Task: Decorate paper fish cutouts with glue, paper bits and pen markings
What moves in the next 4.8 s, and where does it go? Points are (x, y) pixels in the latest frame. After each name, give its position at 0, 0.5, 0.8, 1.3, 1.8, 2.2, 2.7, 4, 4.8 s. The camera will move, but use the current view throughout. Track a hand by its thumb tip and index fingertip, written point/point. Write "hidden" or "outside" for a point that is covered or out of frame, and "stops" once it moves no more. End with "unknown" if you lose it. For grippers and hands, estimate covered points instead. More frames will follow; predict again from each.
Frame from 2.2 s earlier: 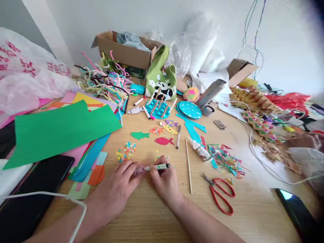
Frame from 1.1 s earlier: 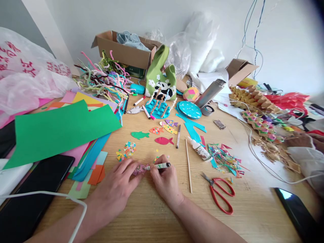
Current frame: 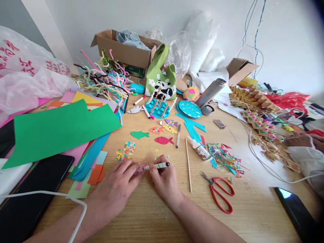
white marker with black cap: (158, 165) (158, 167) (156, 167) (157, 166) (156, 166) (157, 165) (162, 166) (171, 169) (190, 151)
left hand: (126, 179)/(144, 170) (126, 180)/(143, 171) (126, 180)/(143, 171) (126, 180)/(144, 171) (127, 180)/(144, 171) (126, 180)/(145, 171) (125, 180)/(145, 171) (125, 172)/(134, 177) (120, 169)/(137, 166)
right hand: (151, 165)/(155, 170) (151, 165)/(155, 171) (149, 166)/(153, 171) (150, 166)/(154, 171) (149, 165)/(153, 170) (150, 165)/(154, 170) (154, 164)/(157, 169) (164, 165)/(158, 163) (172, 156)/(173, 147)

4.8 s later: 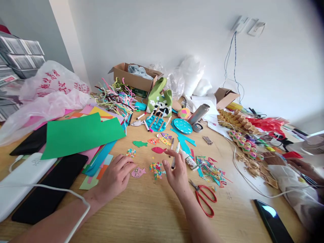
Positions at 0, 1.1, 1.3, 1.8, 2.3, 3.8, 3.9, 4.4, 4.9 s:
white marker with black cap: (176, 155) (174, 165) (175, 172) stops
left hand: (125, 167)/(137, 166) (127, 173)/(143, 167) (128, 175)/(145, 171) (123, 166)/(134, 158) (122, 167)/(131, 151) (121, 164)/(128, 149) (121, 163)/(128, 149) (121, 164)/(131, 151) (128, 171)/(133, 179)
right hand: (164, 160)/(166, 153) (167, 173)/(170, 168) (172, 171)/(172, 166) (188, 172)/(184, 175) (184, 174)/(180, 175) (149, 172)/(143, 177) (152, 172)/(148, 176) (149, 172)/(145, 175) (146, 182)/(141, 182)

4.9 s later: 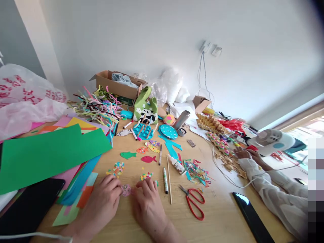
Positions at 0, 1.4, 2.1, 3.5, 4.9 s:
small white glue bottle: (177, 165) (163, 161) (148, 167) (133, 177) (135, 177)
left hand: (117, 189)/(124, 197) (117, 191)/(122, 196) (113, 207)/(132, 190) (114, 205)/(128, 195) (116, 205)/(128, 195)
right hand: (138, 197)/(132, 198) (166, 160)/(165, 154) (148, 169)/(150, 165) (132, 183)/(133, 175) (133, 181)/(134, 176)

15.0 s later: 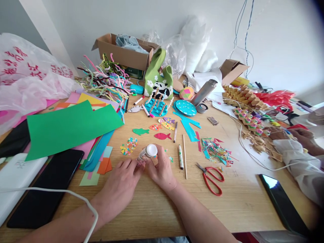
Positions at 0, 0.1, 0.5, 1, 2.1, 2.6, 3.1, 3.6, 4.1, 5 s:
small white glue bottle: (148, 153) (149, 153) (151, 153) (149, 155) (151, 153) (156, 151) (192, 136) (187, 132) (183, 129) (183, 129)
right hand: (147, 158)/(148, 152) (146, 157)/(148, 152) (148, 158)/(150, 151) (147, 160)/(149, 153) (149, 158)/(152, 151) (152, 156)/(156, 150) (197, 135)/(203, 138) (188, 130)/(191, 132) (182, 132)/(181, 130) (187, 135)/(187, 138)

